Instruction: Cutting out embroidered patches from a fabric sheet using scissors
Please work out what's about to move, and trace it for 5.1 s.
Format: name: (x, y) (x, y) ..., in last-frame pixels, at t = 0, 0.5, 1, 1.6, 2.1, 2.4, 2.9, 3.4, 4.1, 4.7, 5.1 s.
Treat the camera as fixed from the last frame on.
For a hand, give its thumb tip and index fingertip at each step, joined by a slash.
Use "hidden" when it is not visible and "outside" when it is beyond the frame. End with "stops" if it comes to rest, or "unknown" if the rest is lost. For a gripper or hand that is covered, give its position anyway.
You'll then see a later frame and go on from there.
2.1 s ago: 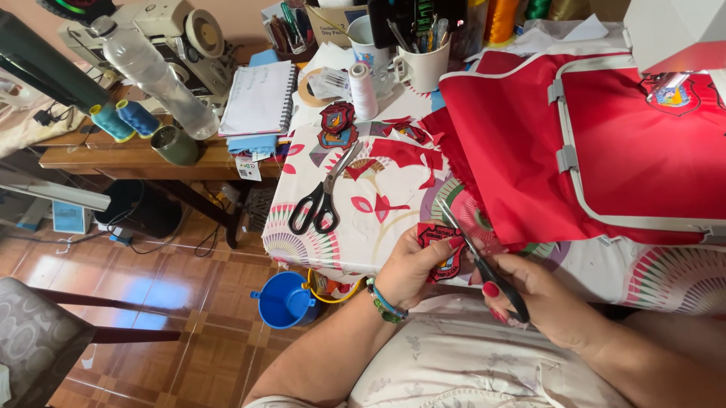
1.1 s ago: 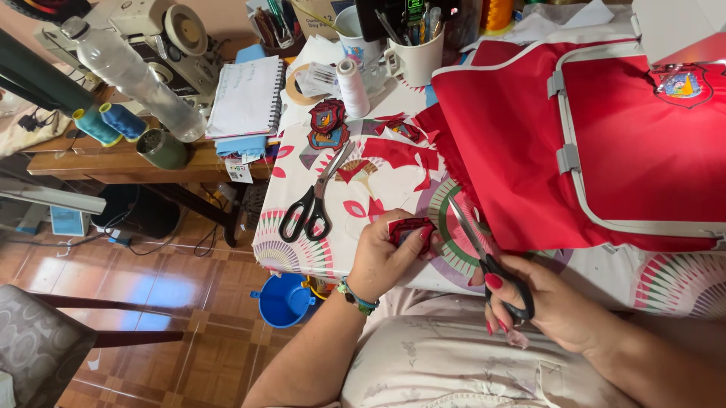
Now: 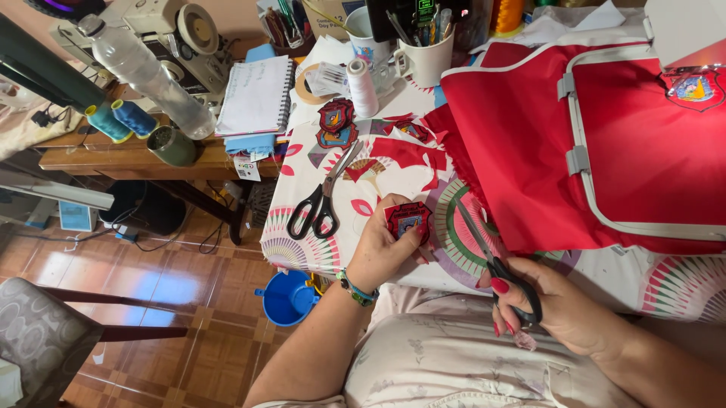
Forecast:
black-handled scissors: (495, 263) (495, 267) (508, 261) (506, 253) (492, 285) (490, 285) (490, 281) stops
red embroidered shield patch: (408, 221) (424, 223) (459, 286) (460, 269) (439, 260) (440, 262) (439, 260) (441, 262) (447, 263) (449, 264) (451, 266)
left hand: (419, 229)/(411, 217) (431, 235)/(429, 222) (461, 302)/(460, 286) (466, 267)/(470, 250) (448, 255)/(451, 249) (451, 257)/(450, 254) (450, 254)/(450, 252) (452, 257)/(450, 253) (459, 259)/(458, 247) (461, 261)/(459, 254) (464, 263)/(462, 252)
right hand: (496, 289)/(491, 288) (497, 292)/(491, 293) (497, 311)/(502, 257) (493, 298)/(490, 264) (499, 325)/(485, 305) (497, 323)/(483, 304) (499, 324)/(487, 306) stops

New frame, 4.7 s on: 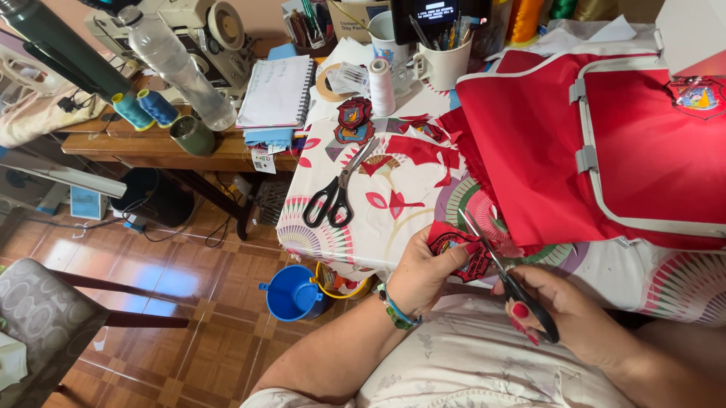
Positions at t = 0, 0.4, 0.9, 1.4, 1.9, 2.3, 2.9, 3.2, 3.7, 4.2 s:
black-handled scissors: (501, 271) (501, 270) (500, 268) (500, 266) (498, 263) (506, 273) (540, 253) (555, 248) (542, 252) (534, 252)
red embroidered shield patch: (459, 250) (461, 252) (463, 253) (463, 253) (459, 252) (414, 213) (424, 223) (509, 275) (421, 208) (482, 228)
red fabric scraps: (421, 152) (421, 152) (421, 152) (421, 152) (421, 152) (421, 152) (421, 152) (421, 152) (425, 150) (436, 132)
left hand: (471, 248)/(469, 241) (474, 249)/(472, 239) (475, 251)/(471, 242) (474, 252)/(467, 247) (469, 252)/(471, 232) (416, 208)/(433, 192) (432, 236)/(444, 229) (507, 281)/(519, 257) (422, 202)/(417, 169) (482, 224)/(487, 197)
right hand: (509, 309)/(498, 293) (508, 308)/(497, 292) (505, 306)/(496, 292) (504, 306)/(495, 290) (508, 294)/(496, 291) (517, 299)/(501, 304) (539, 283)/(516, 270) (533, 285)/(542, 234) (522, 288)/(535, 241) (519, 291)/(533, 243)

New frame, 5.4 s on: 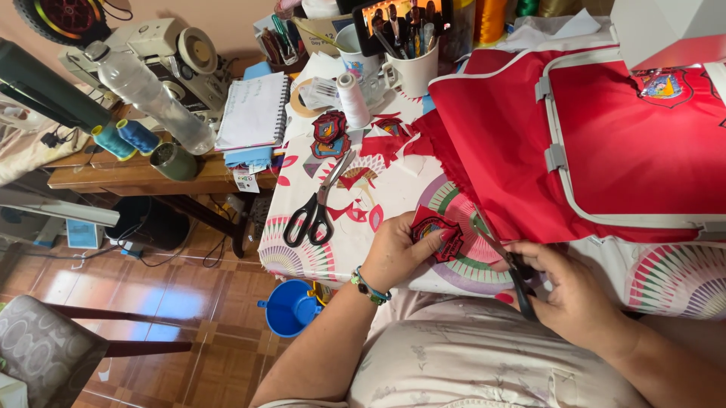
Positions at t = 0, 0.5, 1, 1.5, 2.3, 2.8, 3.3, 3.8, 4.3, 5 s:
red embroidered shield patch: (437, 233) (458, 243) (462, 245) (461, 246) (454, 241) (454, 241) (454, 242) (454, 243) (455, 243) (439, 222)
left hand: (447, 234)/(449, 229) (426, 233)/(455, 229) (436, 235)/(457, 230) (432, 240)/(458, 232) (447, 247)/(453, 236) (447, 248)/(449, 236) (447, 247)/(451, 237) (447, 248)/(451, 237) (448, 248)/(454, 239) (435, 235)/(428, 223)

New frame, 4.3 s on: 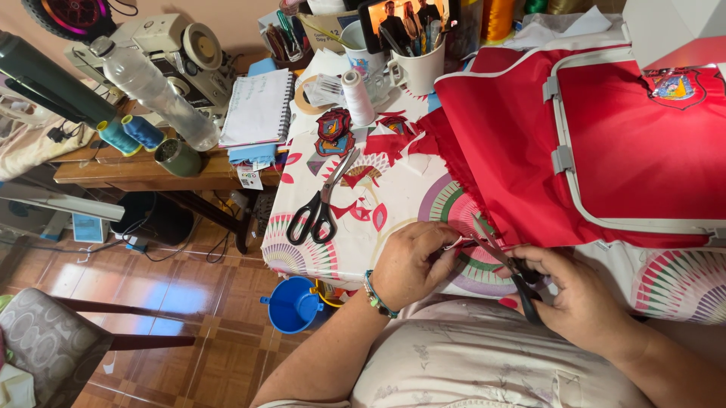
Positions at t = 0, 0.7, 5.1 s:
red embroidered shield patch: (461, 243) (444, 221) (435, 210)
left hand: (454, 248)/(460, 238) (440, 234)/(433, 222) (430, 220)/(425, 194)

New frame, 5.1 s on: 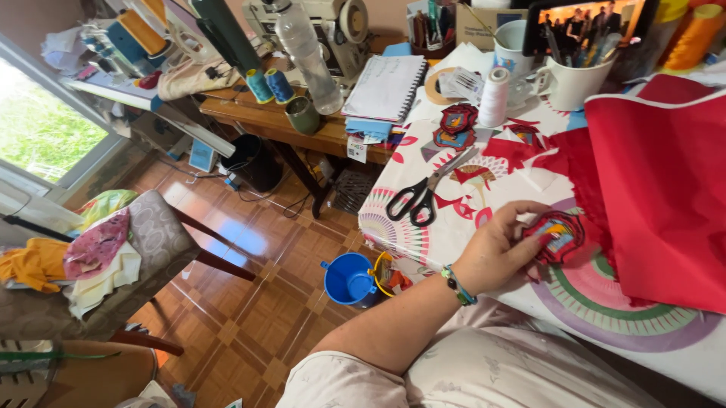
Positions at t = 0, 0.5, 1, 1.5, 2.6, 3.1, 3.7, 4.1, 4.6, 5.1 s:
black-handled scissors: hidden (637, 351) (609, 329) (611, 322) (614, 320) (615, 319) (612, 328) (611, 325) (607, 322) (608, 319)
red embroidered shield patch: (555, 236) (553, 229) (579, 254) (580, 258) (588, 260) (589, 261) (584, 267) stops
left hand: (546, 245)/(547, 216) (541, 241)/(544, 238) (570, 267)/(574, 266) (573, 271)/(579, 267) (578, 274)/(583, 269) (581, 276)/(584, 269) (584, 291)/(590, 277) (583, 292)/(587, 278) (586, 289)/(589, 283) (590, 289)/(592, 279)

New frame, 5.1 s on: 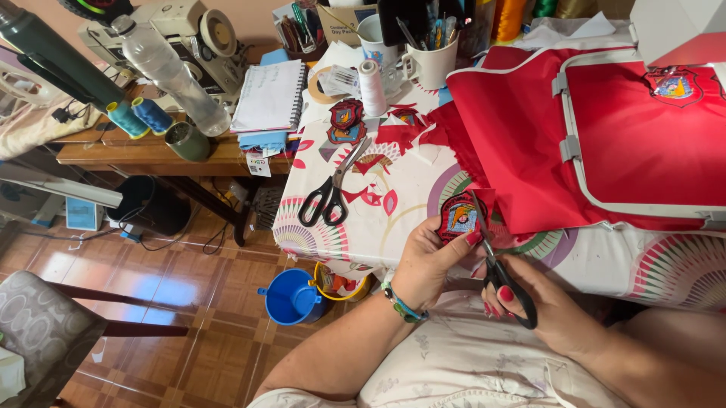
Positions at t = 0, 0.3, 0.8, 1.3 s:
right hand: (500, 290)/(477, 270) (503, 292)/(482, 283) (507, 296)/(481, 284) (504, 290)/(485, 279)

